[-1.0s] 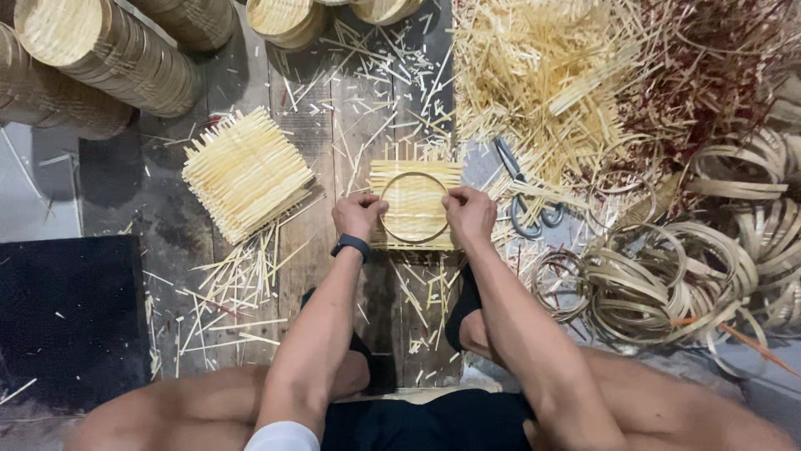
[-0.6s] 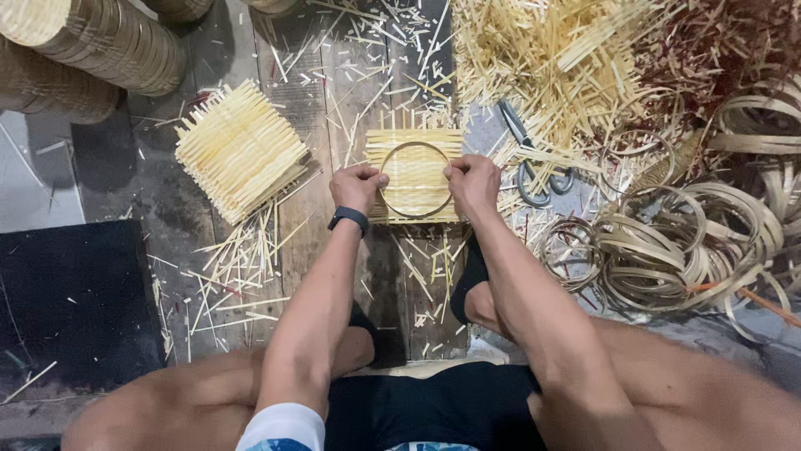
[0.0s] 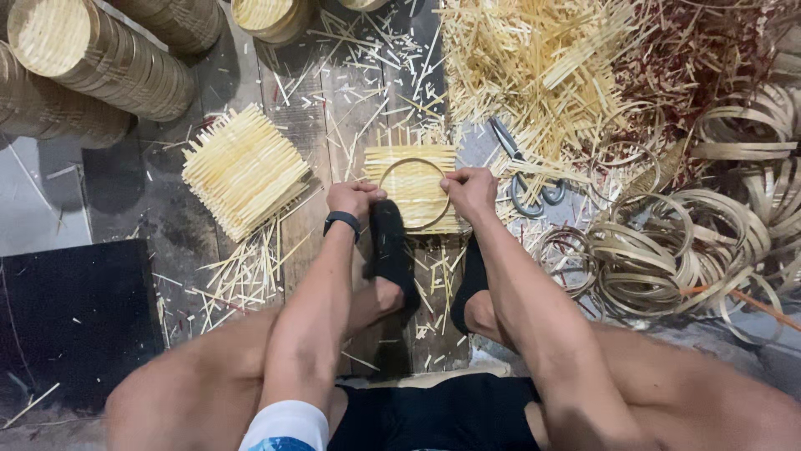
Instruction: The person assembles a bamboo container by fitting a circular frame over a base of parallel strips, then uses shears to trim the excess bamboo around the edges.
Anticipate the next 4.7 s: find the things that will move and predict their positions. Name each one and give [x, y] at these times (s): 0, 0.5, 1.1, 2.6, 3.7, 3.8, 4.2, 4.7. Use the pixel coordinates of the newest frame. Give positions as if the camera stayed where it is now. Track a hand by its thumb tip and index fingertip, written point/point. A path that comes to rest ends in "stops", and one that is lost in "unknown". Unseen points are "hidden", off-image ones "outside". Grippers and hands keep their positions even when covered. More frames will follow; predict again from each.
woven bamboo base mat: [412, 187] [412, 187] [428, 181] [416, 183] [422, 198] [421, 190] [420, 186] [425, 182]
gray metal shears: [522, 173] [522, 173] [522, 173] [522, 173] [522, 173] [522, 173] [516, 172] [497, 197]
bunch of bamboo offcut strips: [541, 170] [541, 170] [541, 170] [541, 170] [531, 157] [551, 122] [635, 67] [635, 67]
left hand: [381, 194]/[375, 189] [381, 195]/[375, 192] [424, 160]/[425, 152] [409, 156]/[406, 150] [426, 210]/[414, 170] [422, 208]/[415, 167] [415, 208]/[429, 168] [442, 198]/[423, 171]
right hand: [444, 182]/[449, 177] [445, 184]/[450, 179] [412, 222]/[414, 238] [446, 141]/[453, 152] [544, 179]/[543, 166] [557, 145]/[558, 150] [517, 210]/[535, 189] [498, 215]/[519, 204]

